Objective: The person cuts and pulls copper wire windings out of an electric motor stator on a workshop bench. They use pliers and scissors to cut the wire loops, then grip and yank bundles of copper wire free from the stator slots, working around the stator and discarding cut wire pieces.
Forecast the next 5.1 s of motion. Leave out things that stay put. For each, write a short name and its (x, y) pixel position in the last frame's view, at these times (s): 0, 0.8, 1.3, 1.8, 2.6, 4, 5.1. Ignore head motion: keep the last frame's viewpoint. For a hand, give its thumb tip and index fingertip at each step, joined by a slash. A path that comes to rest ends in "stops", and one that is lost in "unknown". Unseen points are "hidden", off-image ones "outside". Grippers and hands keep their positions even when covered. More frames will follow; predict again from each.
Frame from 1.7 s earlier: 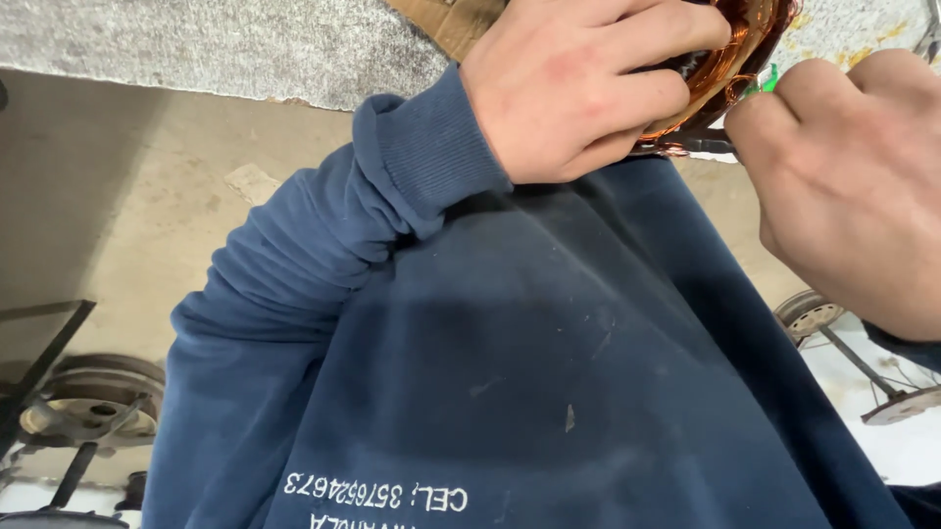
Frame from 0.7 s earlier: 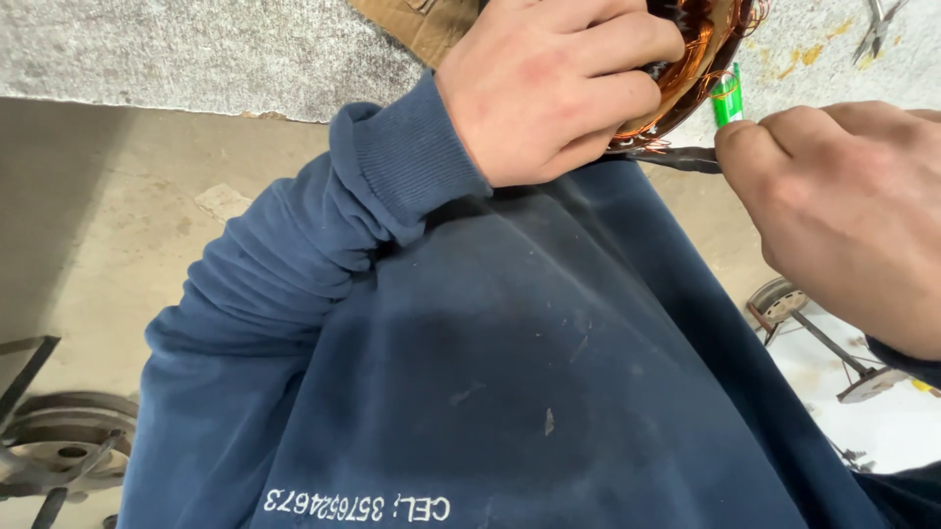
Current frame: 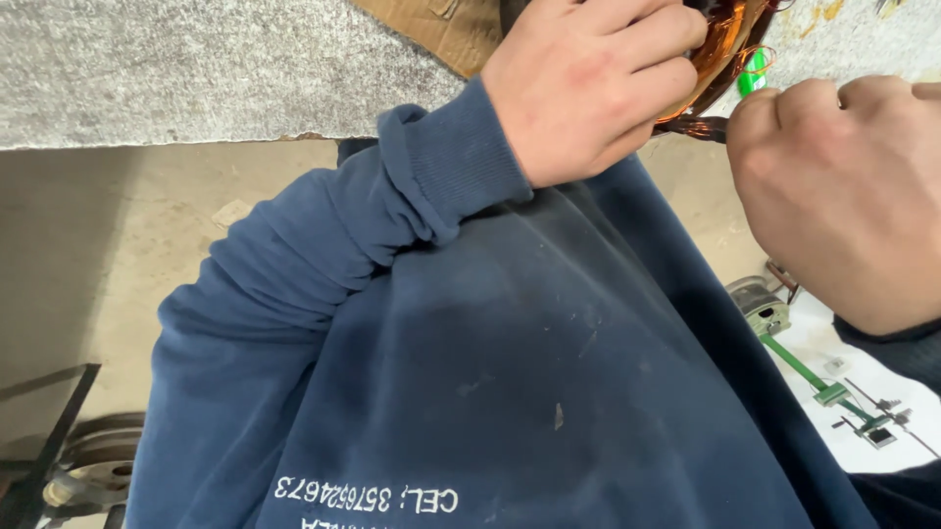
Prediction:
motor stator with copper windings: (662, 18) (659, 10) (692, 9) (666, 7) outside outside (657, 13)
needle-nose pliers: (718, 129) (736, 114) (820, 143) (742, 126) (739, 119) (713, 222) (723, 74)
left hand: (634, 103)/(660, 86) (627, 97)/(651, 78) (633, 95)/(670, 75) (633, 96)/(662, 78) (625, 92)/(648, 72) (657, 186)/(700, 146) outside
right hand: (791, 157)/(800, 153) (773, 122)/(776, 99) (855, 147)/(825, 112) (811, 138)/(796, 107) (785, 115)/(797, 108) (733, 217)/(720, 192) (697, 101)/(695, 82)

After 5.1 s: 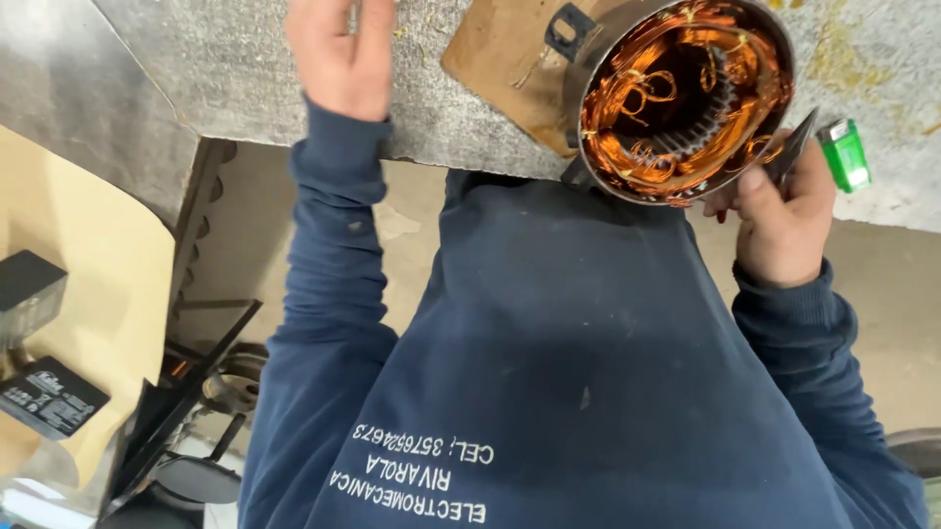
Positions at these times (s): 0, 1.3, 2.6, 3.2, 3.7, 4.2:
motor stator with copper windings: (682, 97) (703, 91) (700, 84) (713, 69) (716, 62) (705, 66)
needle-nose pliers: (779, 159) (782, 233) (732, 186) (730, 181) (725, 179) (736, 229)
yellowish tie string scrap: hidden hidden hidden (677, 174) (674, 175) (676, 227)
left hand: outside (630, 169)/(666, 143) (624, 184)/(651, 181) (627, 192)/(649, 191) (629, 180)/(649, 182) (620, 192)/(640, 190)
right hand: (743, 180)/(754, 162) (800, 236)/(808, 211) (775, 199)/(767, 152) (782, 184)/(754, 159) (765, 179)/(748, 162) (745, 211)/(741, 199)

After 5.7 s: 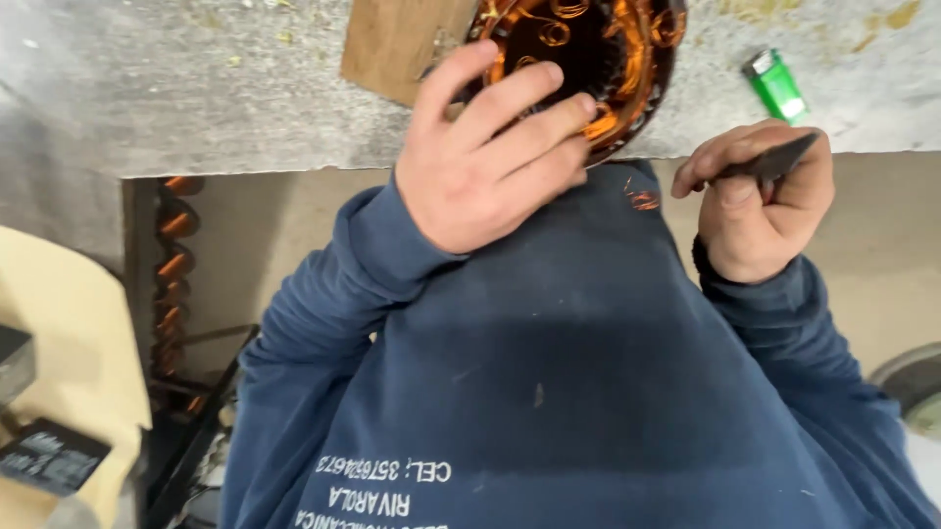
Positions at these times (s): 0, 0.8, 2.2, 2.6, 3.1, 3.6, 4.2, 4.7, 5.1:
motor stator with copper windings: (570, 59) (557, 47) (552, 58) (550, 49) (553, 40) (560, 42) (554, 49) stops
needle-nose pliers: (765, 165) (632, 145) (590, 156) (620, 142) (630, 138) (642, 151) (613, 148) stops
left hand: (550, 168)/(572, 140) (539, 141)/(554, 116) (540, 119)/(541, 111) (544, 116)/(538, 107) (542, 124)/(546, 106) (544, 124)/(552, 107) (543, 111)/(546, 103) (541, 120)/(552, 101) (547, 115)/(554, 100)
right hand: (730, 182)/(746, 150) (695, 135)/(656, 90) (656, 163)/(619, 97) (717, 143)/(626, 100) (707, 114)/(637, 112) (712, 143)/(644, 118) (707, 142)/(632, 110) (697, 132)/(624, 97) (696, 139)/(620, 103)

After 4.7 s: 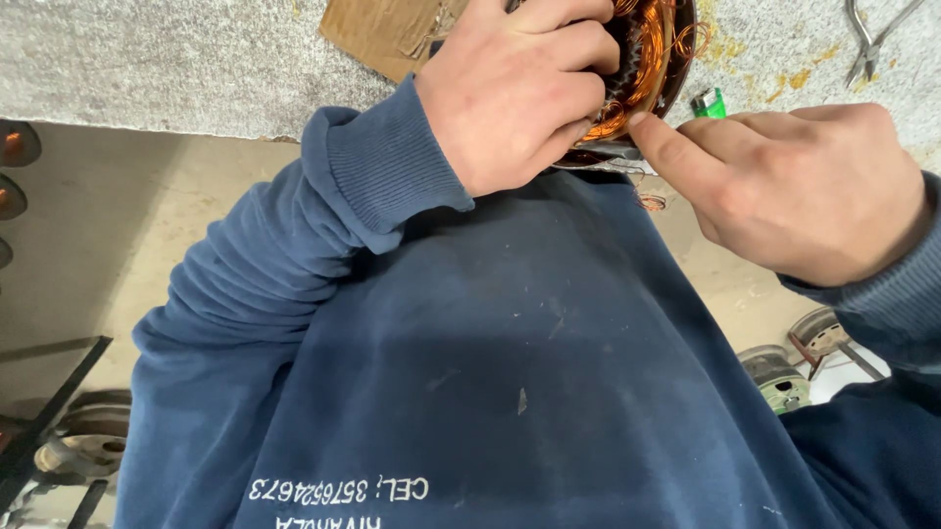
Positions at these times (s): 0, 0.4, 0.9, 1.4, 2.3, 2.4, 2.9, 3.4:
motor stator with copper windings: (588, 56) (590, 60) (598, 53) (607, 63) (605, 57) stops
needle-nose pliers: (629, 157) (622, 155) (666, 177) (648, 159) (633, 155) (632, 154) (649, 150) (733, 150)
left hand: (565, 122)/(576, 107) (573, 118)/(581, 105) (566, 122)/(576, 106) (579, 125)/(581, 115) (580, 118)/(583, 107) (577, 118)/(586, 105) (573, 121)/(585, 103) (574, 176)/(582, 136)
right hand: (711, 150)/(650, 112) (700, 157)/(639, 117) (703, 155)/(667, 150) (724, 164)/(664, 117) (712, 154)/(649, 109) (713, 147)/(650, 112) (714, 130)/(656, 116) (706, 146)/(710, 130)

